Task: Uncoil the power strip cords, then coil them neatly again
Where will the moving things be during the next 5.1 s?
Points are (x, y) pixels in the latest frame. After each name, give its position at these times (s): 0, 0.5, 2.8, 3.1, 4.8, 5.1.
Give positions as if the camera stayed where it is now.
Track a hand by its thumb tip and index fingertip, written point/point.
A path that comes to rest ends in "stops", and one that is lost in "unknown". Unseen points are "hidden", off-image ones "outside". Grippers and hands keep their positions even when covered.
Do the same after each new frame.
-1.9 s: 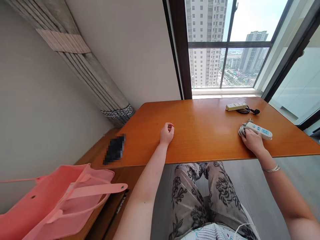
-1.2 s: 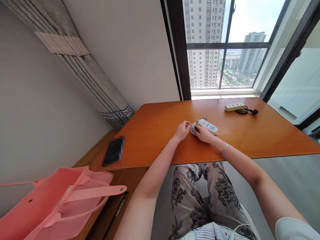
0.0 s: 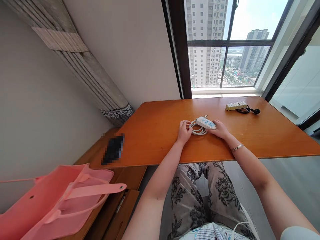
white power strip with white cord: (206, 123) (212, 117) (237, 124) (243, 128) (278, 129) (274, 129)
left hand: (190, 127)/(191, 124) (185, 124)/(185, 121) (131, 121)/(121, 117) (176, 119)/(173, 113) (157, 119)/(158, 117) (181, 126)/(180, 120)
right hand: (206, 130)/(208, 123) (211, 121)/(212, 120) (235, 135)/(236, 123) (239, 141)/(239, 125) (280, 134)/(281, 129) (280, 133)/(279, 127)

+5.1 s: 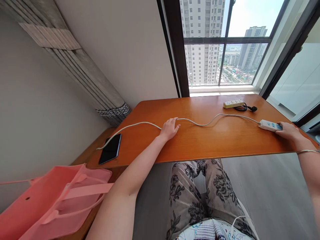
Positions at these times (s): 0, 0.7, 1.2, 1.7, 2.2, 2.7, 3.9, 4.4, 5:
white power strip with white cord: (270, 126) (276, 126) stops
yellow power strip with black cord: (234, 103) (234, 103) (234, 103) (233, 106) (229, 108) (219, 115) (254, 109) (289, 128) (281, 127)
left hand: (179, 125)/(178, 119) (171, 121)/(173, 126) (194, 125)/(196, 122) (195, 128)/(198, 126) (195, 127)/(198, 124) (198, 128)/(195, 118) (155, 94)/(160, 102) unknown
right hand: (276, 130)/(275, 124) (282, 126)/(275, 122) (242, 112)/(243, 109) (234, 114)/(237, 112) (221, 107)/(221, 108) (199, 134)/(201, 134) (254, 113)/(256, 106) (292, 131)/(286, 127) (282, 125)/(276, 119)

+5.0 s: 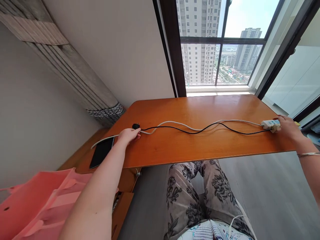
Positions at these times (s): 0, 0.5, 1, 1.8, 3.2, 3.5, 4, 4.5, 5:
white power strip with white cord: (270, 124) (270, 124) (273, 124) (273, 125) (222, 125) (213, 124) (194, 124) (187, 127) (186, 126)
yellow power strip with black cord: (277, 127) (285, 127) (287, 128) (287, 128) (236, 130) (223, 132) (203, 134) (192, 142) (194, 139)
left hand: (141, 129)/(139, 132) (166, 129)/(166, 118) (157, 128)/(155, 131) (167, 90)/(167, 105) (219, 130)/(213, 119) (205, 120)/(205, 123) (194, 112)/(192, 119) (182, 108)/(180, 116) (177, 101)/(178, 115)
right hand: (277, 125)/(272, 119) (210, 133)/(204, 120) (205, 126)/(206, 127) (217, 109)/(220, 114) (172, 21)/(178, 18) (219, 24)/(217, 12) (259, 54)/(254, 58) (246, 117)/(245, 112) (239, 131)/(242, 128)

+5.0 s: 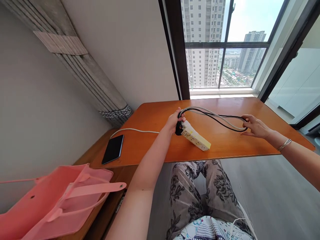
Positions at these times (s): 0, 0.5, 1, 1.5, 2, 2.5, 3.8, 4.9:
white power strip with white cord: (189, 127) (195, 128) (204, 133) (204, 133) (202, 135) (200, 134) (209, 135) (209, 129)
yellow power strip with black cord: (197, 139) (202, 140) (210, 146) (210, 145) (208, 146) (207, 145) (209, 145) (207, 143)
left hand: (180, 104)/(182, 116) (183, 104)/(187, 116) (177, 103)/(199, 116) (199, 122)/(203, 120) (200, 120)/(196, 124) (195, 118)/(193, 123) (206, 120)/(203, 119) (208, 114)/(209, 109)
right hand: (240, 132)/(243, 129) (228, 125)/(236, 134) (182, 129)/(197, 131) (190, 88)/(193, 97) (195, 103)/(200, 108) (199, 117)/(197, 115) (202, 109)/(207, 105) (206, 115)/(200, 99)

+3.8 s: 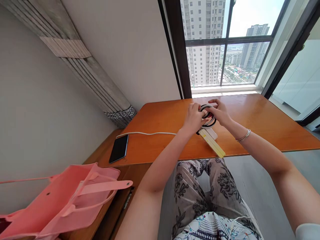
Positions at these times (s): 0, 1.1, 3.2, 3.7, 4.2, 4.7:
white power strip with white cord: (211, 133) (212, 128) (212, 132) (215, 132) (212, 129) (219, 122)
yellow power strip with black cord: (213, 143) (210, 141) (205, 144) (205, 149) (205, 146) (206, 132)
left hand: (209, 118)/(205, 117) (210, 112)/(211, 107) (138, 114)/(137, 114) (157, 95)/(157, 86) (187, 103)/(195, 95) (184, 108)/(191, 112)
right hand: (204, 107)/(209, 102) (208, 113)/(203, 97) (212, 109)/(211, 108) (204, 112)/(206, 109) (200, 101)/(201, 101) (207, 95)/(210, 95)

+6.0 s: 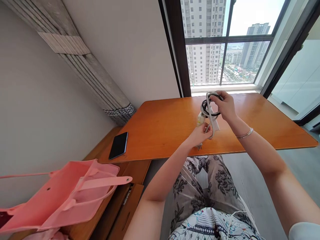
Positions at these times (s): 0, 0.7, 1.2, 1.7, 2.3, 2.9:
white power strip with white cord: (214, 123) (210, 125) (210, 125) (209, 129) (211, 125) (205, 123)
right hand: (209, 96)/(213, 97) (214, 98)/(217, 100) (217, 98)/(221, 100) (210, 113)/(212, 115) (205, 124)/(213, 125) (203, 126)/(204, 125)

